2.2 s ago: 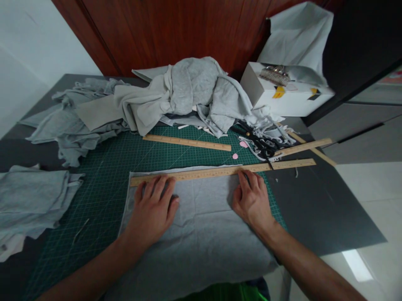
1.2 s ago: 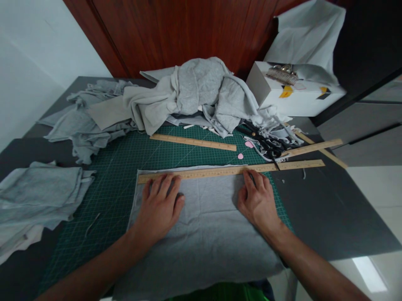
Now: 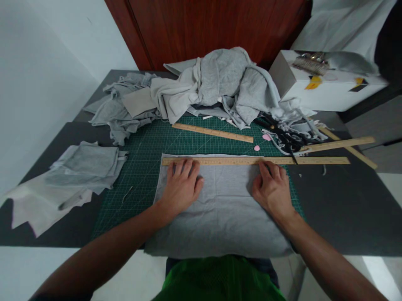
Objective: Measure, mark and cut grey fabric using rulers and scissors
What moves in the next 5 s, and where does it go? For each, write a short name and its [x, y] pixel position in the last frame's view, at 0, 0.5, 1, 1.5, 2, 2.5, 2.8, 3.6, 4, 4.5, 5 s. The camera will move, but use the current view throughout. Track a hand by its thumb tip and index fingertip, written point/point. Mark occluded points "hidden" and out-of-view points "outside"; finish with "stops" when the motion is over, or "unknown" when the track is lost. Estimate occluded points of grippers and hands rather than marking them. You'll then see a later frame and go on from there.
pink tailor's chalk: [257, 148] [257, 148] [255, 145] [255, 149] [166, 157] [164, 158] [164, 159] [165, 158] [170, 158] [169, 159] [176, 158]
left hand: [200, 178]/[199, 164] [202, 177]/[202, 162] [205, 178]/[203, 162] [211, 183]/[204, 163] [211, 185]/[205, 167] stops
right hand: [258, 178]/[257, 162] [258, 177]/[256, 162] [254, 147]/[252, 144] [251, 149]/[253, 149] [167, 157]/[165, 157] [168, 158]/[162, 159] [165, 158]/[161, 160] [169, 157]/[165, 161] [174, 157]/[168, 160] [174, 156]/[169, 159] [180, 157]/[176, 161]

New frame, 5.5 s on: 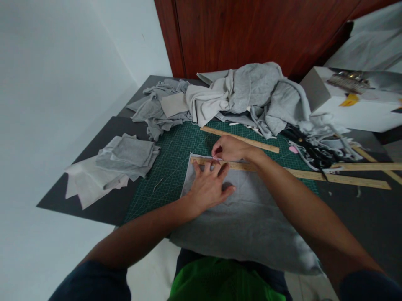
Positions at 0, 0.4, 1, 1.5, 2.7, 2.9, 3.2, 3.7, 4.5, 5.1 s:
pink tailor's chalk: [215, 158] [219, 158] [222, 159] [229, 160] [244, 160] [254, 161] [257, 161] [264, 162] [273, 162] [270, 162]
left hand: [234, 187]/[229, 165] [234, 187]/[228, 165] [235, 184]/[228, 166] [236, 183]/[232, 167] [247, 186]/[243, 168] [249, 184]/[243, 169] [252, 183]/[247, 172] [259, 184]/[253, 171] [268, 184]/[262, 172] [269, 185]/[267, 172]
right hand: [216, 157]/[211, 160] [220, 157]/[216, 161] [228, 158]/[221, 161] [235, 158]/[228, 162] [252, 160]/[244, 162] [256, 160]/[250, 163] [259, 161]/[253, 164] [265, 161]/[259, 165] [276, 162]/[271, 166] [273, 160]/[266, 162]

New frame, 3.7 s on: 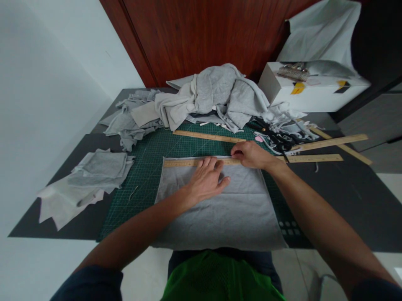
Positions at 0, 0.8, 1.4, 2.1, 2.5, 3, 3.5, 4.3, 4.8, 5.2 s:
pink tailor's chalk: [233, 156] [242, 155] [239, 155] [245, 155] [253, 155] [256, 154] [258, 147] [267, 145] [263, 144] [270, 141]
left hand: [229, 178]/[224, 166] [236, 176]/[232, 166] [238, 177]/[237, 165] [240, 178]/[241, 163] [240, 177]/[242, 163] [240, 177]/[241, 163] [239, 175]/[240, 163] [237, 172]/[237, 166] [236, 175]/[237, 166] [232, 174]/[232, 168]
right hand: [233, 155]/[230, 159] [244, 155]/[240, 159] [241, 153]/[235, 156] [247, 155]/[243, 158] [254, 154]/[250, 157] [258, 153]/[254, 156] [257, 147]/[257, 147] [266, 145]/[266, 145] [262, 143]/[262, 142] [272, 141]/[268, 139]

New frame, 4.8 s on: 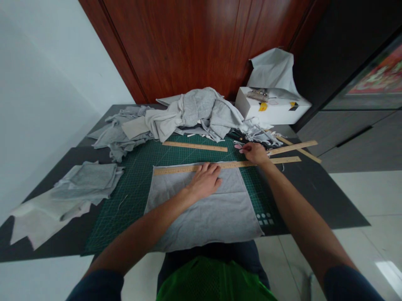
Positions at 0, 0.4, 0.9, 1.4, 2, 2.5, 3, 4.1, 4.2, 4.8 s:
long wooden ruler: [230, 165] [230, 165] [230, 165] [229, 164] [231, 186] [230, 187] [228, 176] [227, 168] [227, 168] [230, 183]
rectangular grey fabric piece: [202, 203] [202, 203] [202, 203] [202, 203] [202, 203] [201, 201] [200, 187] [199, 177] stops
left hand: [221, 179]/[221, 171] [217, 178]/[217, 173] [190, 178]/[195, 172] [182, 173]/[186, 170] [154, 162]/[163, 162] [180, 179]/[186, 173] [181, 169]/[186, 164] [186, 163]/[191, 159] stops
right hand: [242, 151]/[242, 150] [250, 149]/[247, 148] [236, 167]/[231, 168] [240, 165]/[233, 163] [244, 183]/[238, 184] [231, 176]/[226, 171] [231, 167]/[226, 161] [224, 166]/[220, 164] [224, 168]/[219, 165] [232, 183]/[225, 183]

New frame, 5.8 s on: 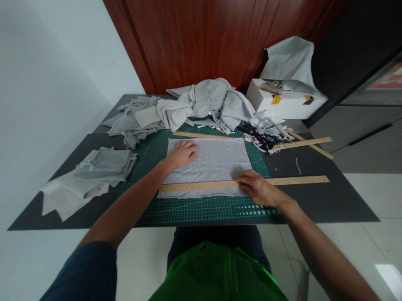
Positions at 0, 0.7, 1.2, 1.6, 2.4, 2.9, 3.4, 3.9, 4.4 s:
rectangular grey fabric piece: [207, 166] [207, 166] [207, 166] [207, 160] stops
left hand: [195, 153]/[200, 149] [192, 173]/[193, 173] [194, 156]/[196, 147] [193, 151]/[196, 142] [186, 175]/[185, 176] [185, 177]/[184, 178] [185, 178]/[183, 180] [185, 178]/[182, 180] [187, 172]/[185, 175]
right hand: [241, 185]/[233, 184] [255, 174]/[248, 171] [236, 158]/[232, 150] [236, 153]/[232, 145] [255, 174]/[249, 172] [258, 180]/[252, 177] [259, 181]/[252, 178] [258, 181]/[252, 178] [257, 182]/[251, 181]

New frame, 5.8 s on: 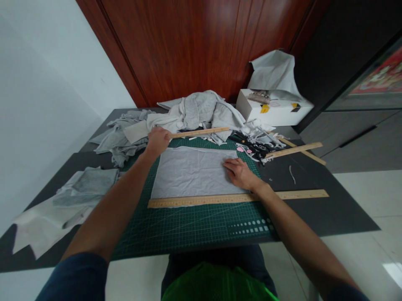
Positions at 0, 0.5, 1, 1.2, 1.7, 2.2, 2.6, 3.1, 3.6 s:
short wooden ruler: [198, 132] [207, 160] [210, 168] [210, 172] [223, 169] [229, 176] [228, 180] [237, 180] [237, 180]
left hand: [168, 136]/[171, 137] [179, 154]/[180, 156] [184, 153]/[187, 158] [184, 156]/[186, 161] [198, 152]/[200, 154] [215, 156]/[212, 147] [219, 161]/[220, 154] [234, 164]/[233, 151] [235, 164]/[234, 151]
right hand: [229, 172]/[222, 166] [234, 162]/[226, 154] [232, 160]/[223, 155] [231, 158]/[225, 148] [224, 165]/[220, 167] [226, 174]/[223, 165] [238, 163]/[233, 162] [239, 164]/[236, 157] [240, 164]/[236, 157]

